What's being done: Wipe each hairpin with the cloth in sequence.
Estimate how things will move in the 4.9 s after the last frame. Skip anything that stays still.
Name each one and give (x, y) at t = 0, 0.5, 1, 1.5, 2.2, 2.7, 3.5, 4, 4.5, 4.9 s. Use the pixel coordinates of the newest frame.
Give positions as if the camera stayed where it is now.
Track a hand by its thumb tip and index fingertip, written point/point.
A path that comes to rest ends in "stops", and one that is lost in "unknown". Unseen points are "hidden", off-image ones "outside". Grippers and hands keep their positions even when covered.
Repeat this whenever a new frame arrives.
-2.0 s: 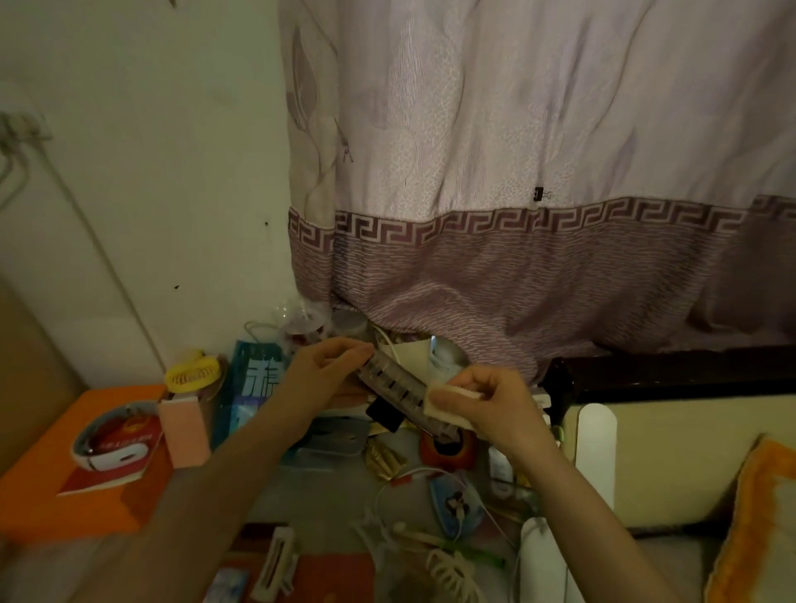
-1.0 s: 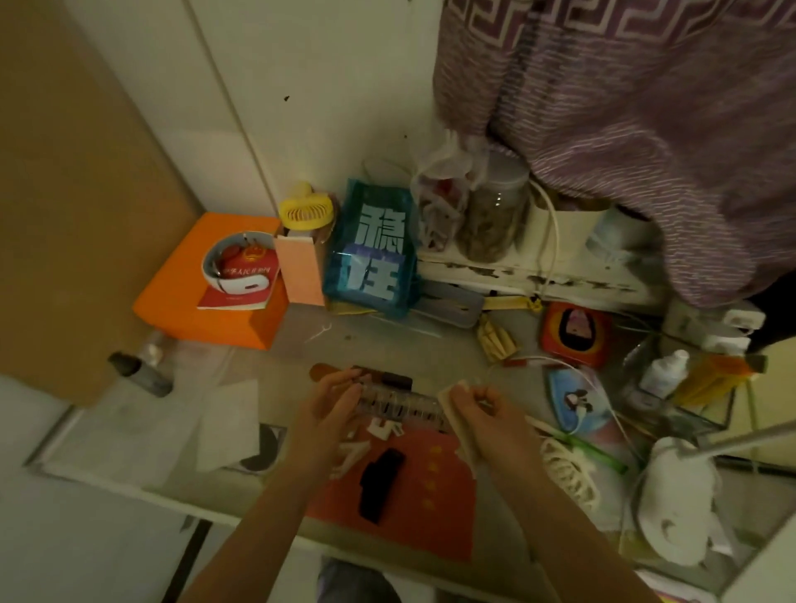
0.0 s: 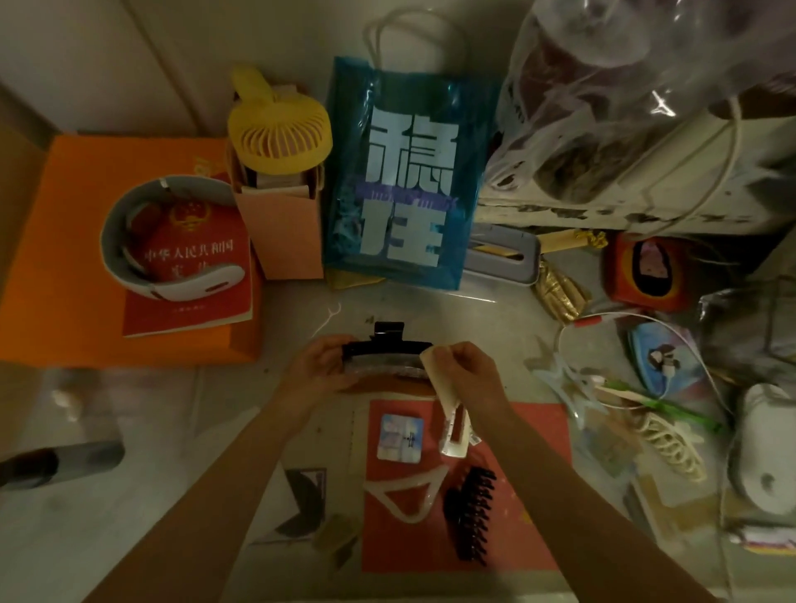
pale yellow cloth: (442, 379) (439, 386) (520, 413) (655, 440) (673, 450) (672, 463) (784, 454) outside outside hidden
pale blue star-shaped hair clip: (562, 383) (562, 383) (562, 383) (562, 383) (562, 383) (576, 406) (670, 398) outside outside outside
left hand: (359, 377)/(356, 344) (350, 378)/(341, 342) (429, 380)/(408, 337) (593, 415)/(557, 369) (615, 397)/(592, 366) (613, 390)/(598, 372) (731, 415)/(723, 387) outside outside unknown
right hand: (435, 346)/(436, 355) (435, 350)/(437, 361) (517, 384)/(521, 404) (645, 420)/(651, 432) (657, 426)/(658, 429) (652, 439)/(668, 448) (772, 426)/(770, 423) outside outside unknown

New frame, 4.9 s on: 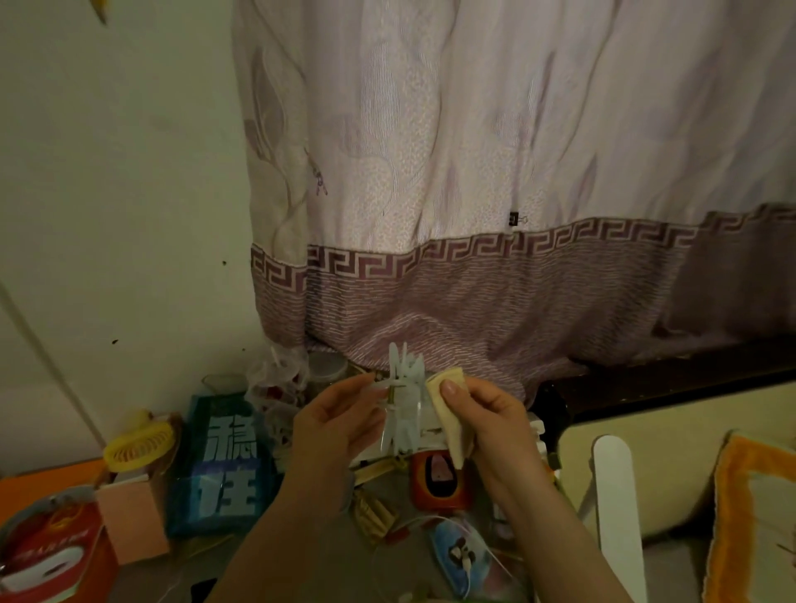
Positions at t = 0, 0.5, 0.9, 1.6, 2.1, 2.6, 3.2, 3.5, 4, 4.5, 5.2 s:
pale yellow cloth: (449, 410) (439, 417) (438, 420) (447, 406) (430, 458) (461, 418) (463, 405) (467, 414) (483, 415) (476, 400) (464, 422)
pale blue star-shaped hair clip: (404, 398) (415, 400) (415, 398) (417, 415) (409, 397) (415, 379) (413, 379) (416, 388) (414, 395) (422, 402) (414, 400)
left hand: (377, 394)/(379, 380) (389, 399)/(396, 384) (422, 412)/(408, 375) (419, 424)/(406, 385) (403, 409)/(392, 378) (416, 380)/(394, 316) (400, 351)/(393, 343) (401, 366)/(386, 359) (397, 371)/(381, 369) (405, 385)/(391, 377) (413, 408)/(401, 378)
right hand: (441, 390)/(430, 387) (433, 382)/(410, 378) (430, 391)/(416, 379) (439, 378)/(428, 373) (420, 434)/(406, 451) (448, 401)/(436, 409) (452, 392)/(440, 403) (447, 399)/(446, 415) (464, 395)/(460, 408) (462, 382)/(450, 379) (443, 397)/(439, 399)

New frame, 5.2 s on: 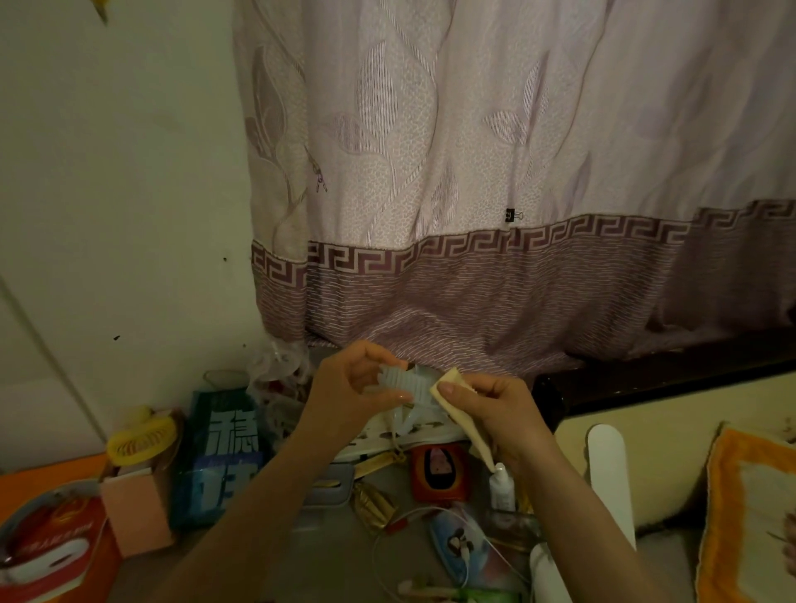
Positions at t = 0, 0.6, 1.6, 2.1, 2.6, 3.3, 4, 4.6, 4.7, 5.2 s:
pale yellow cloth: (461, 410) (457, 404) (454, 414) (455, 394) (453, 398) (461, 429) (483, 407) (460, 411) (460, 412) (476, 407)
pale blue star-shaped hair clip: (413, 390) (414, 384) (414, 390) (425, 412) (427, 417) (420, 409) (425, 418) (437, 438) (437, 440) (426, 434)
left hand: (412, 397)/(400, 367) (391, 378)/(391, 362) (387, 377)/(390, 359) (395, 387)/(406, 371) (401, 387)/(410, 377) (396, 383)/(399, 380) (399, 385)/(404, 381) (415, 409)/(420, 403) (416, 413)/(422, 408) (397, 402)/(401, 396)
right hand: (441, 386)/(437, 389) (441, 381)/(440, 374) (429, 415)/(436, 396) (440, 384)/(444, 382) (438, 390)/(438, 393) (435, 404)/(440, 424) (466, 379)/(462, 380) (438, 399)/(438, 397) (440, 398)/(440, 396) (460, 382)/(458, 383)

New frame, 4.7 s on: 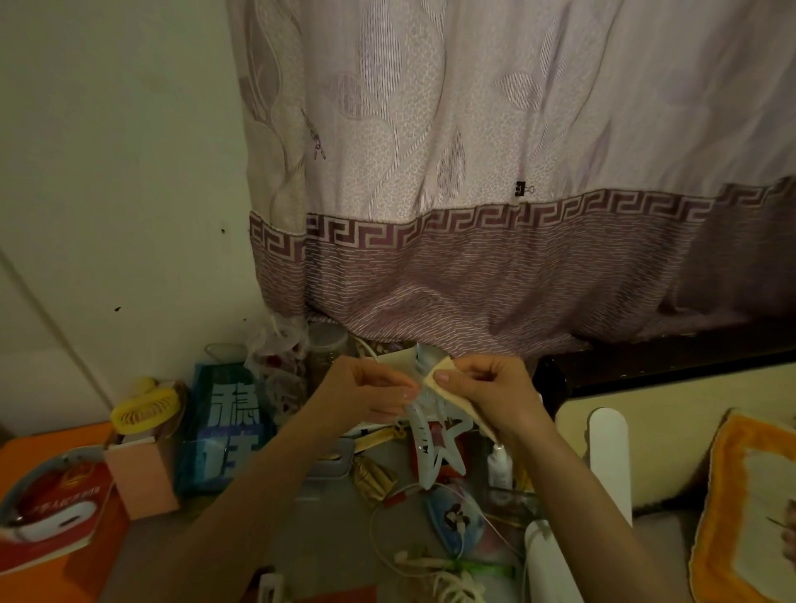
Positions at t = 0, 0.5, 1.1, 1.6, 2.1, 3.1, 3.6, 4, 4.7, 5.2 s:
pale yellow cloth: (458, 392) (474, 388) (465, 428) (453, 433) (437, 436) (480, 420) (462, 415) (411, 443) (414, 499) (359, 601)
pale blue star-shaped hair clip: (433, 420) (421, 414) (415, 402) (409, 373) (408, 370) (417, 389) (406, 396) (403, 369) (384, 440) (327, 541)
left hand: (411, 392)/(418, 387) (392, 380)/(397, 375) (387, 376)/(394, 372) (366, 362)/(369, 357) (368, 369)/(371, 363) (418, 375)/(421, 367) (412, 380)/(408, 377) (401, 362)/(399, 365) (372, 414)/(374, 421) (316, 539)/(325, 530)
right hand: (437, 378)/(437, 375) (459, 361)/(456, 363) (442, 395)/(442, 398) (436, 403)/(438, 394) (425, 399)/(420, 410) (448, 397)/(446, 399) (438, 386)/(436, 386) (398, 411)/(391, 406) (399, 462)/(394, 448) (340, 564)/(334, 539)

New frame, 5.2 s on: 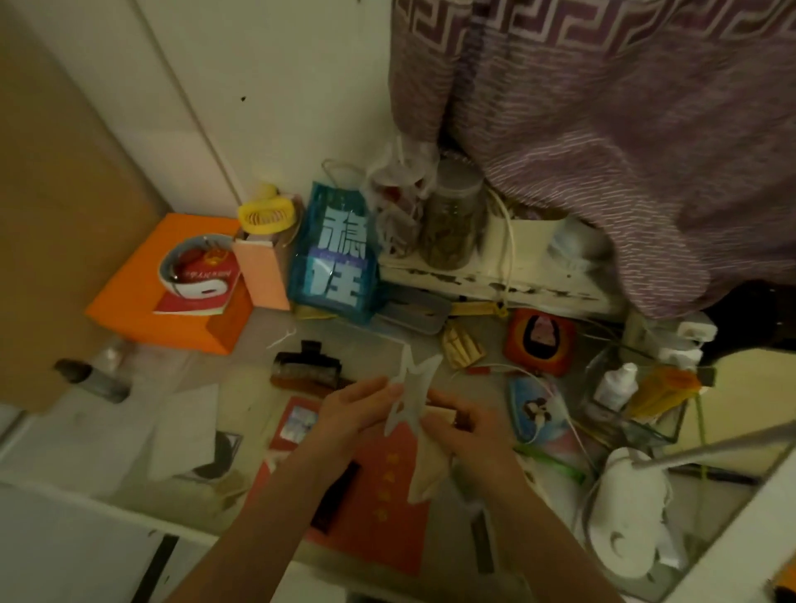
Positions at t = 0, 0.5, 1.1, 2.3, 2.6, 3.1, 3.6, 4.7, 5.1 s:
pale yellow cloth: (432, 454) (319, 432) (249, 439) (296, 440) (359, 462) (507, 522) (528, 553) (545, 529) (619, 450)
pale blue star-shaped hair clip: (410, 389) (322, 392) (272, 412) stops
cream claw hair clip: (520, 475) (520, 475) (520, 475) (520, 475) (520, 475) (520, 475) (522, 483) (519, 455) (551, 403)
left hand: (403, 388)/(414, 385) (299, 372)/(307, 365) (246, 380)/(259, 383) (265, 390)/(262, 379) (315, 401)/(318, 381) (479, 461)/(459, 447) (518, 488)/(519, 449) (509, 467)/(505, 443) (540, 425)/(535, 393)
right hand: (421, 416)/(419, 392) (323, 399)/(321, 383) (262, 406)/(270, 396) (310, 424)/(308, 420) (374, 446)/(373, 446) (519, 497)/(517, 499) (543, 526)/(542, 527) (564, 505)/(558, 494) (617, 422)/(621, 411)

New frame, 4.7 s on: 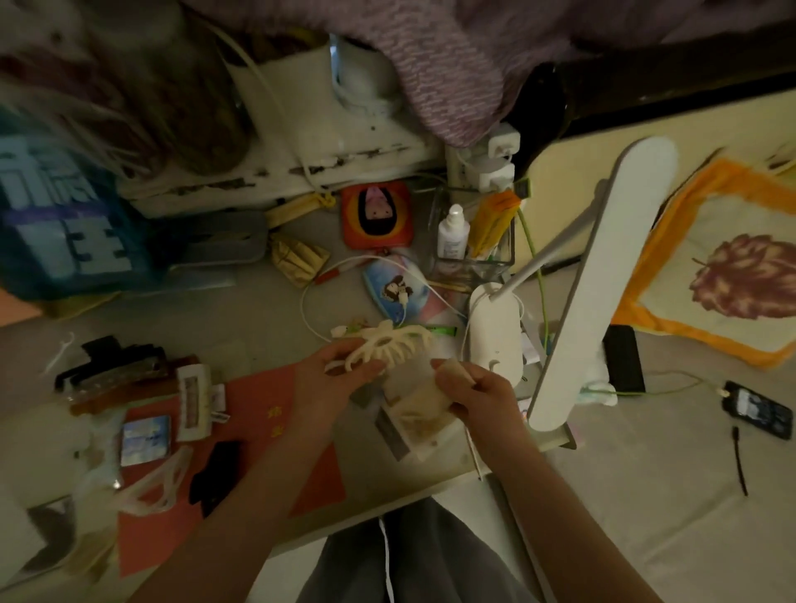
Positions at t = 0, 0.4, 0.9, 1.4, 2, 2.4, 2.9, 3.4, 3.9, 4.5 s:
pale yellow cloth: (429, 404) (451, 316) (512, 212) (617, 19) outside (500, 15) (429, 229) hidden (491, 98) (567, 49)
cream claw hair clip: (386, 348) (374, 293) (390, 210) (433, 73) outside outside hidden hidden outside (377, 145)
left hand: (379, 365)/(367, 344) (370, 325)/(352, 290) (414, 290)/(352, 230) unknown
right hand: (439, 373)/(430, 366) (440, 285)/(439, 272) (490, 118)/(466, 104) outside unknown

